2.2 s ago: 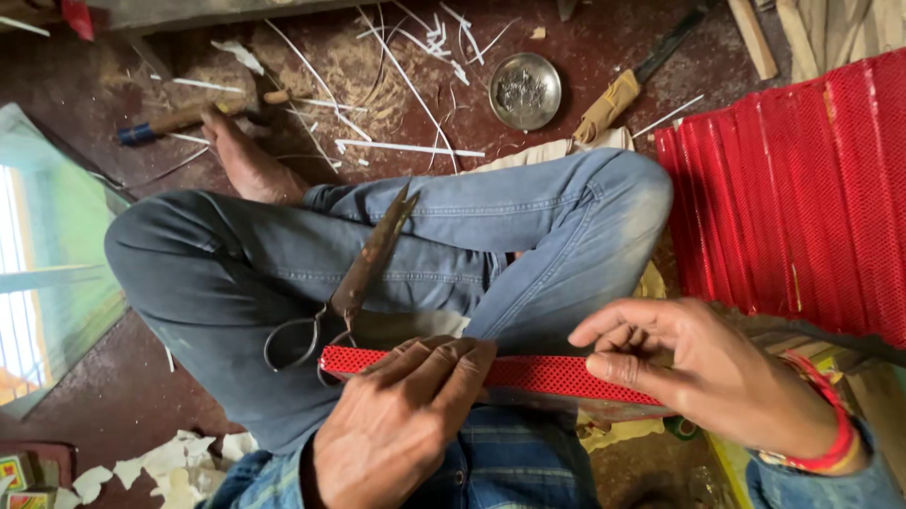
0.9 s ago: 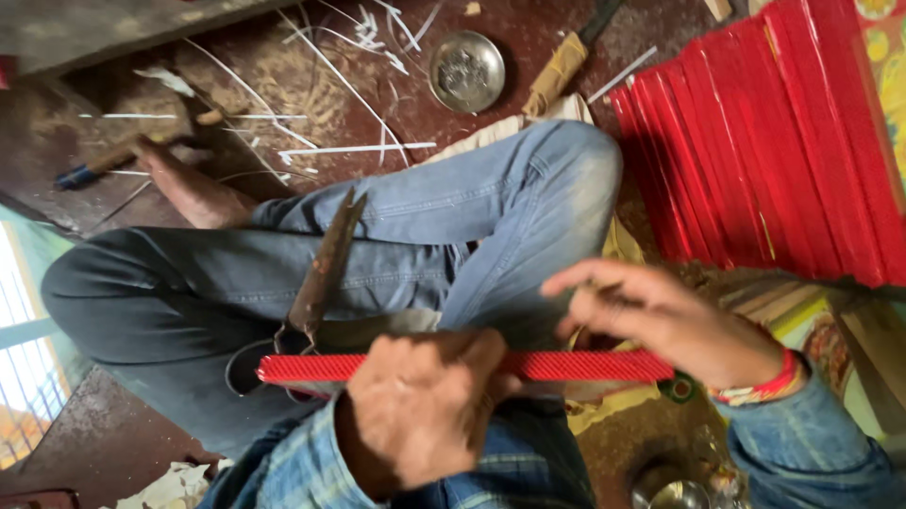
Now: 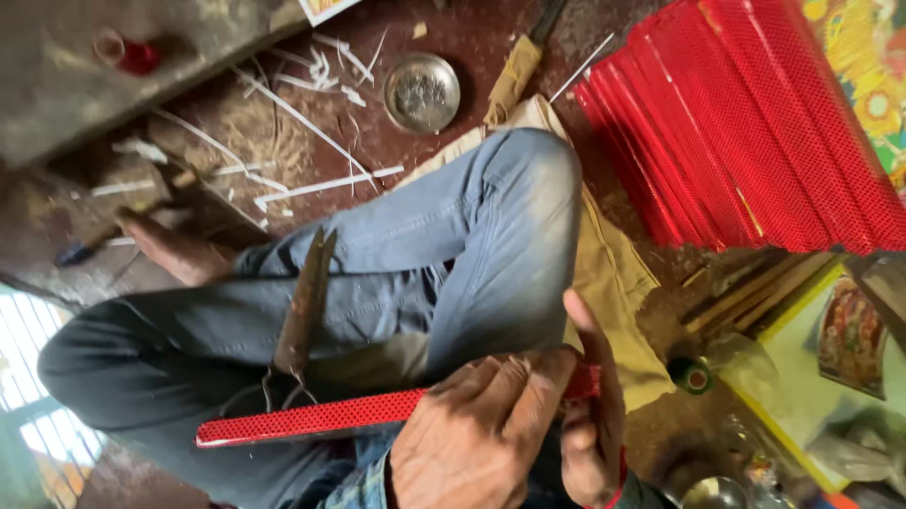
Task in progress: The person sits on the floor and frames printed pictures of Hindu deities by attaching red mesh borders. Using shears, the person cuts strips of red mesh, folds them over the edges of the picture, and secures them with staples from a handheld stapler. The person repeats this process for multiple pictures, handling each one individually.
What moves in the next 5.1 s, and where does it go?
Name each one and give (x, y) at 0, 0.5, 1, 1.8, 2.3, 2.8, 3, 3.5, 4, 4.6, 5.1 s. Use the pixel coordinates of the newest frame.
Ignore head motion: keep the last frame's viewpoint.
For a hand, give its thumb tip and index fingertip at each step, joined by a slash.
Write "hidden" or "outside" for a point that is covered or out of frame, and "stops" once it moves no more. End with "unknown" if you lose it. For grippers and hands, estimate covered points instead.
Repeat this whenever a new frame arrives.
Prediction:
red-bordered framed deity picture: (399, 410) (391, 383) (400, 384) (407, 351) (404, 346) (405, 355) (399, 368) (402, 361) (403, 323) (503, 203) (506, 233)
left hand: (526, 421)/(554, 344) (559, 379)/(535, 305) (583, 389)/(581, 336) (604, 319)/(557, 253) (544, 337)/(552, 291) (466, 363)/(463, 329) (556, 346)/(565, 318) (208, 378)/(206, 368) (205, 296)/(222, 262) (346, 232)/(344, 194) (390, 322)/(380, 272)
right hand: (575, 408)/(588, 306) (575, 401)/(568, 275) (599, 382)/(556, 271) (586, 254)/(546, 227) (562, 270)/(530, 268) (562, 252)/(536, 253) (548, 306)/(561, 279) (562, 274)/(538, 266) (553, 275)/(528, 263) (640, 240)/(609, 213) (636, 186)/(610, 185)

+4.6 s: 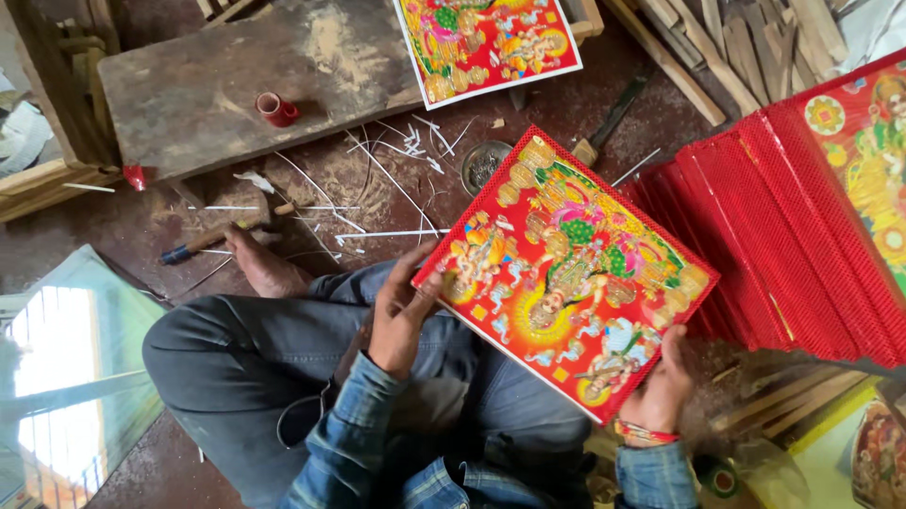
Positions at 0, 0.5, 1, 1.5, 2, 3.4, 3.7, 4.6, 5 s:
red-bordered framed deity picture: (566, 274) (563, 302) (578, 294) (582, 306) (576, 341) (575, 355) (558, 356) (572, 358) (572, 358)
roll of red mesh tape: (276, 110) (276, 110) (276, 110) (276, 110) (276, 110) (276, 110) (254, 111) (430, 345) (459, 357)
left hand: (433, 275)/(435, 245) (454, 360)/(449, 316) (455, 353)/(461, 313) (501, 307)/(490, 274) (448, 361)/(447, 352) (268, 172)/(255, 130) (269, 132)/(272, 114) (439, 378)/(444, 364) (458, 393)/(462, 373)
right hand: (686, 328)/(657, 301) (684, 280)/(659, 278) (643, 190)/(659, 167) (674, 314)/(672, 303) (637, 252)/(629, 252) (657, 279)/(661, 268) (605, 284)/(609, 274) (488, 332)/(489, 298) (527, 325)/(512, 309)

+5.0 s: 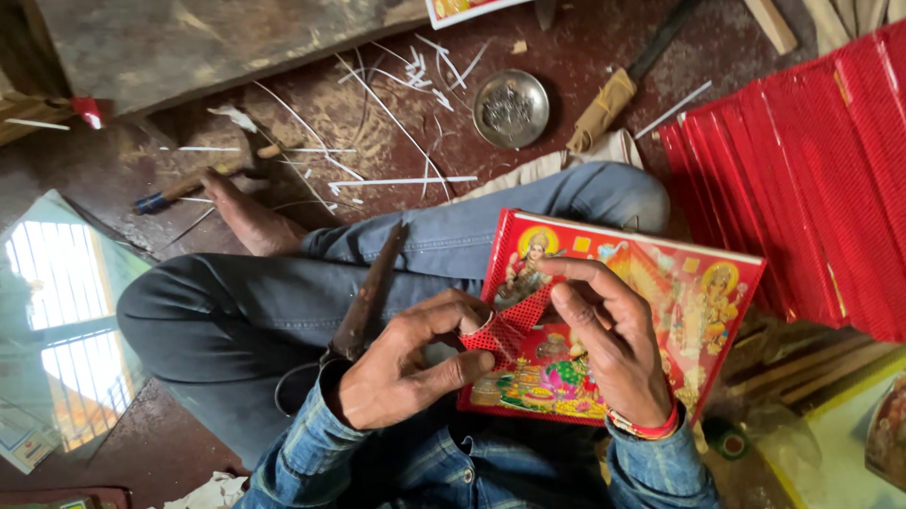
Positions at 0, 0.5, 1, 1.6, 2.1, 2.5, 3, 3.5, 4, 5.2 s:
roll of red mesh tape: (488, 336) (528, 357) (437, 196) (451, 184) (455, 184) (457, 181) (460, 182) (468, 185) (463, 195) (471, 189)
left hand: (484, 370)/(488, 345) (537, 397)/(519, 357) (474, 216)/(445, 212) (500, 208)/(481, 184) (503, 205)/(477, 190) (506, 201)/(479, 185) (508, 202)/(483, 190) (515, 204)/(492, 189) (509, 212)/(487, 197) (512, 209)/(476, 195)
right hand: (562, 291)/(544, 270) (581, 349)/(608, 296) (799, 272)/(883, 257) (779, 281)/(870, 259) (776, 275)/(870, 257) (773, 276)/(862, 255) (769, 273)/(856, 250) (767, 274)/(868, 260) (785, 272)/(846, 262) (772, 260)/(775, 268)

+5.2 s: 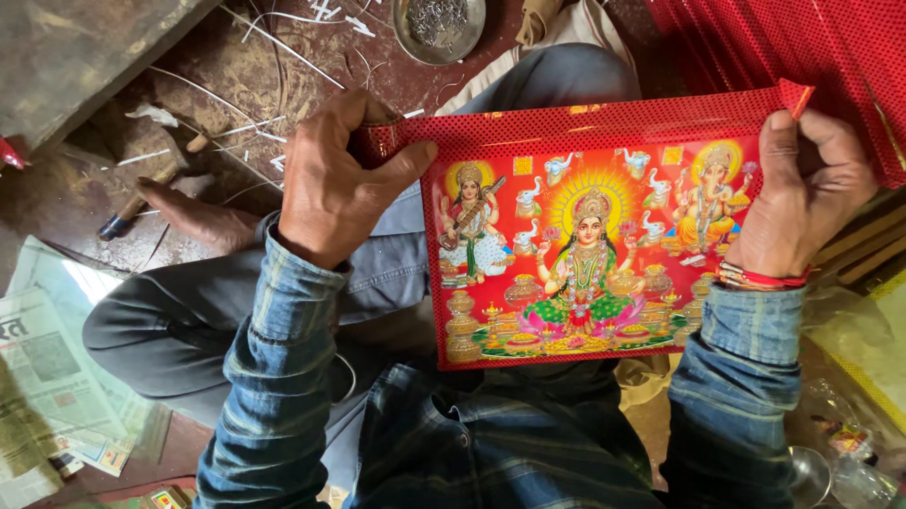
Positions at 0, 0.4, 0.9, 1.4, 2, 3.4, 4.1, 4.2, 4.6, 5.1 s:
red-bordered framed deity picture: (587, 240) (587, 236) (586, 240) (581, 245) (560, 202) (558, 181) (557, 201) (564, 200) (538, 230) (573, 195)
roll of red mesh tape: (377, 141) (378, 137) (377, 135) (373, 140) (371, 285) (374, 286) (370, 280) (373, 282) (365, 286) (355, 282)
left hand: (427, 151)/(382, 147) (431, 149)/(384, 142) (428, 156)/(397, 146) (408, 163)/(379, 158) (409, 285)/(382, 299) (407, 301)/(376, 304) (407, 287)/(376, 297) (406, 284)/(381, 280) (398, 290)/(369, 299) (390, 283)/(367, 285)
right hand: (778, 114)/(784, 123) (779, 111)/(783, 121) (765, 108)/(767, 112) (759, 94)/(763, 97) outside (294, 235)/(262, 161) (430, 45)/(415, 27) (343, 220)/(272, 213) outside (300, 270)/(261, 216)

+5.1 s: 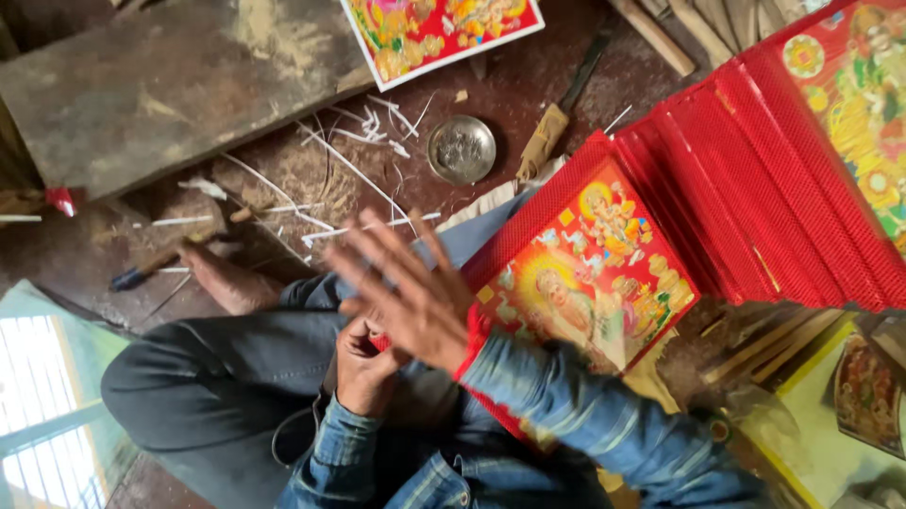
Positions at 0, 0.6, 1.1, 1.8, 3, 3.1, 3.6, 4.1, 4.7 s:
red-bordered framed deity picture: (569, 290) (551, 312) (546, 337) (539, 331) stops
roll of red mesh tape: (379, 338) (362, 270) (405, 224) (375, 222) (309, 254) (309, 261) (339, 247) (347, 229) (359, 220)
large metal shears: (323, 396) hidden hidden hidden (346, 375) (345, 379) (341, 396) (350, 350) (354, 321)
left hand: (410, 343)/(390, 342) (409, 281)/(386, 274) (433, 241)/(425, 230) (424, 248)/(412, 208) (338, 446)/(312, 404) (336, 431)/(310, 397) (326, 450)/(316, 415) (337, 387)/(341, 352) (349, 349)/(351, 329)
right hand: (354, 315)/(342, 265) (663, 189)/(685, 160) (725, 244)/(767, 222) (438, 244)/(407, 199) (398, 230)/(361, 169) (400, 232)/(361, 172) (400, 228)/(363, 167) (397, 230)/(355, 170) (396, 227)/(355, 170)

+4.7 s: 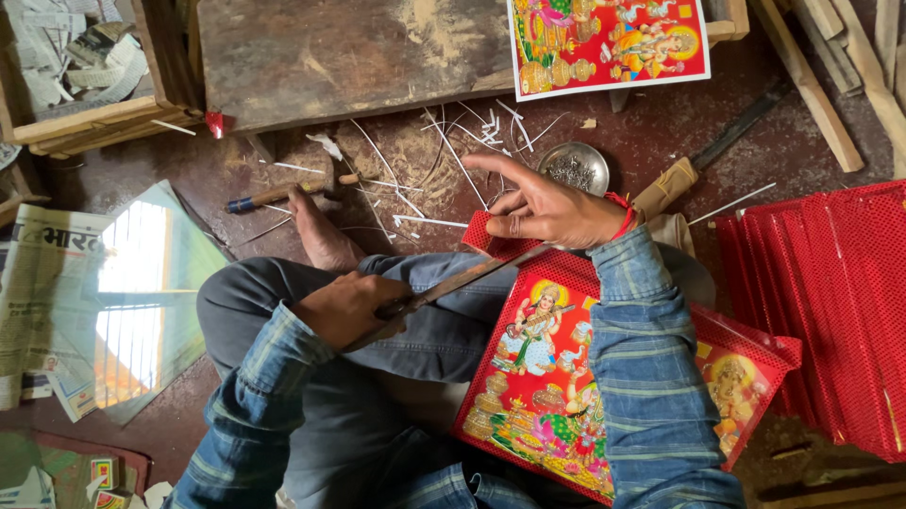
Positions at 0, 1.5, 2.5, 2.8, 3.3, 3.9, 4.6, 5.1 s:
red-bordered framed deity picture: (614, 379) (614, 379) (614, 379) (614, 379) (614, 379) (614, 379) (588, 380) (635, 392)
roll of red mesh tape: (483, 230) (368, 263) (247, 92) (239, 73) stops
large metal shears: (418, 301) (350, 380) (350, 380) (364, 366) (381, 349) (362, 342) (359, 355) (359, 355)
left hand: (405, 325)/(412, 307) (364, 278)/(350, 275) (245, 129)/(227, 88) (428, 287)/(429, 254) (401, 398)/(405, 366) (379, 394)/(370, 363) (471, 259)/(484, 253) (527, 256)/(541, 249)
right hand: (489, 229)/(467, 161) (415, 251)/(414, 188) (417, 254)/(418, 247) (403, 240)/(407, 237) (376, 254)/(418, 237) (383, 253)/(400, 244) (670, 232)/(682, 202) (805, 392)/(805, 373)

